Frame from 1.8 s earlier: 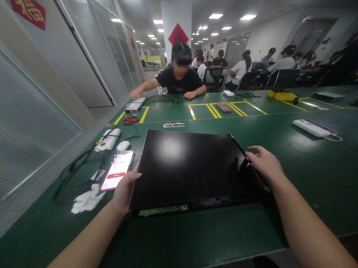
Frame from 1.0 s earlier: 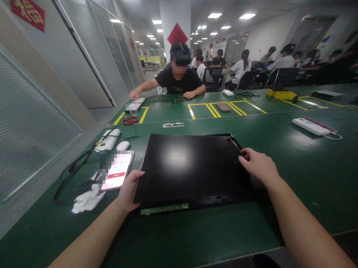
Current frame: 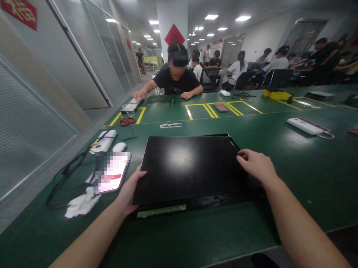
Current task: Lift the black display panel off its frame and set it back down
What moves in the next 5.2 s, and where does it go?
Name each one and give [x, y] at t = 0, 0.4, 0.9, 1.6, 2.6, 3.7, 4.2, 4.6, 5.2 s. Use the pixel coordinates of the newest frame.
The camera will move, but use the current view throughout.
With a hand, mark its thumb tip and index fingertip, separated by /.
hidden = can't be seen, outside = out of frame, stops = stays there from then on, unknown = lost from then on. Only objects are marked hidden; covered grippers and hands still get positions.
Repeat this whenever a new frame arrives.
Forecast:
left hand: [150, 174]/[152, 161] [151, 173]/[152, 159] [150, 173]/[147, 160] [149, 168]/[149, 156] [148, 171]/[149, 161] [149, 173]/[149, 165] [149, 174]/[149, 164] [151, 174]/[150, 161] [146, 174]/[142, 168]

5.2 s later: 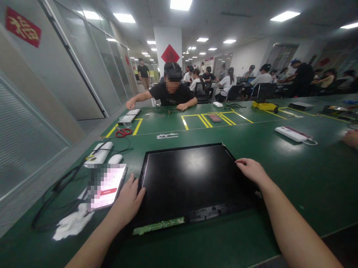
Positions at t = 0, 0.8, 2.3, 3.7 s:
left hand: [143, 187]/[138, 181] [138, 180]/[138, 171] [143, 176]/[146, 170] [146, 186]/[146, 166]

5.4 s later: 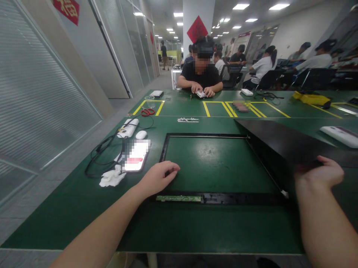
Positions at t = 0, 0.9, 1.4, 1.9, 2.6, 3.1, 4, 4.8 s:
black display panel: [296, 144] [260, 141] [243, 139] [219, 154] [204, 158] [209, 159] stops
left hand: [178, 173]/[183, 173] [179, 173]/[184, 174] [155, 145]/[154, 140] [158, 149]/[160, 140] [159, 154]/[159, 140] [168, 158]/[167, 145] [172, 159]/[169, 151] [171, 159]/[168, 152]

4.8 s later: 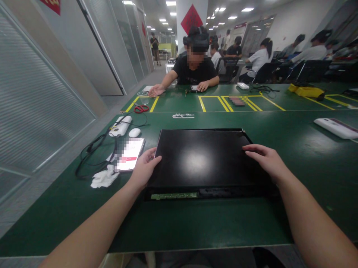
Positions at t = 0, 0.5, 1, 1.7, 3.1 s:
right hand: [244, 151]/[243, 149] [244, 151]/[242, 149] [244, 153]/[240, 151] [243, 154]/[239, 152] [252, 153]/[251, 150]

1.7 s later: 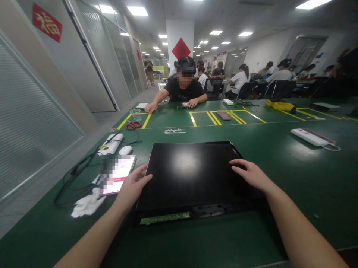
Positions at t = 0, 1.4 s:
right hand: [232, 167]/[229, 164] [241, 165]/[241, 162]

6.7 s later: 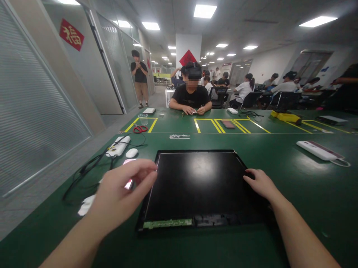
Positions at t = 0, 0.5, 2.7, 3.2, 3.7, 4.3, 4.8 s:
black display panel: [200, 180] [200, 180] [198, 177] [197, 175] [194, 165] [224, 156] [278, 150]
right hand: [244, 175]/[244, 171] [245, 174]/[246, 172] [247, 175]/[244, 172] [244, 168]/[243, 168] [254, 165]/[244, 158] [283, 165]/[267, 156] [293, 169]/[311, 157]

